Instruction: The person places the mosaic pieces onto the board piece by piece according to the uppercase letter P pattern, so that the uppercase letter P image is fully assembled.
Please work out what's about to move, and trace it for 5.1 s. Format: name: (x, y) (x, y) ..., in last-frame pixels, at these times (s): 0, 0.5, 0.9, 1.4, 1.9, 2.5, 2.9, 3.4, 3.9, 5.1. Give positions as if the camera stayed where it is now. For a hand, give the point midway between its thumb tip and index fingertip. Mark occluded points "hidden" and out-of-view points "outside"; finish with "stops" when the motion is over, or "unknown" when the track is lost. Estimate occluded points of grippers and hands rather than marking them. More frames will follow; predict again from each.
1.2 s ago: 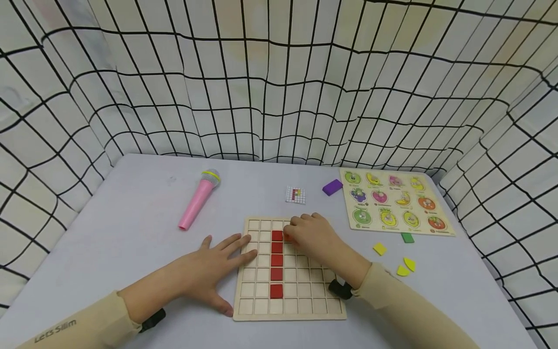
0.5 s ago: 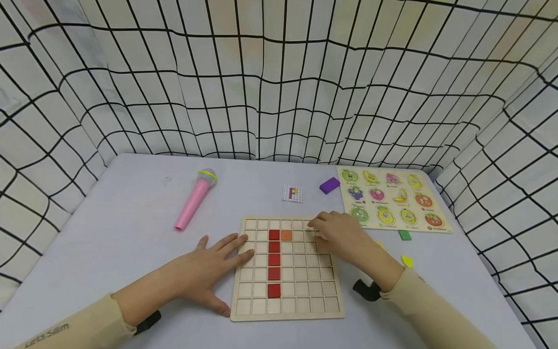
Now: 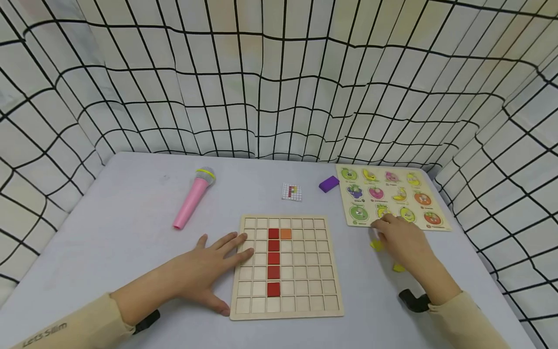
green square tile: (407, 235) (409, 237) (407, 242) (359, 235) (311, 246) (293, 258) (287, 259) stops
yellow square tile: (377, 245) (377, 245) (377, 245) (377, 245) (377, 245) (377, 245) (377, 245) (364, 241) (353, 237) (299, 245)
right hand: (363, 232) (397, 240) (396, 245) (349, 238) (302, 249) (284, 260) (276, 264) (346, 243) (337, 240) (317, 244)

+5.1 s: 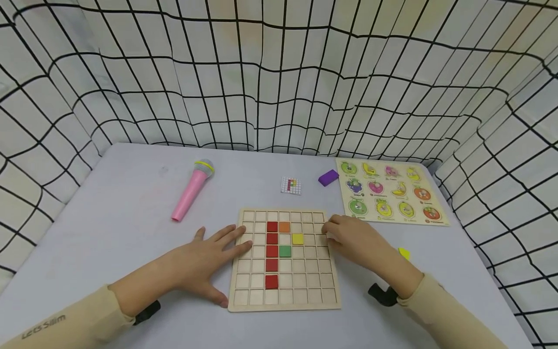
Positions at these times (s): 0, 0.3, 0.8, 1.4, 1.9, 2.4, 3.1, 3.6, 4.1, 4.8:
yellow quarter-circle tile: (405, 253) (404, 253) (404, 254) (391, 259) (374, 246) (329, 221) (297, 227) stops
yellow quarter-circle tile: (397, 267) (397, 267) (397, 267) (397, 267) (397, 267) (397, 267) hidden hidden (393, 270) (308, 249)
right hand: (315, 239) (367, 246) (395, 256) (380, 259) (357, 249) (316, 214) (285, 222) (310, 224) (377, 272) (296, 251)

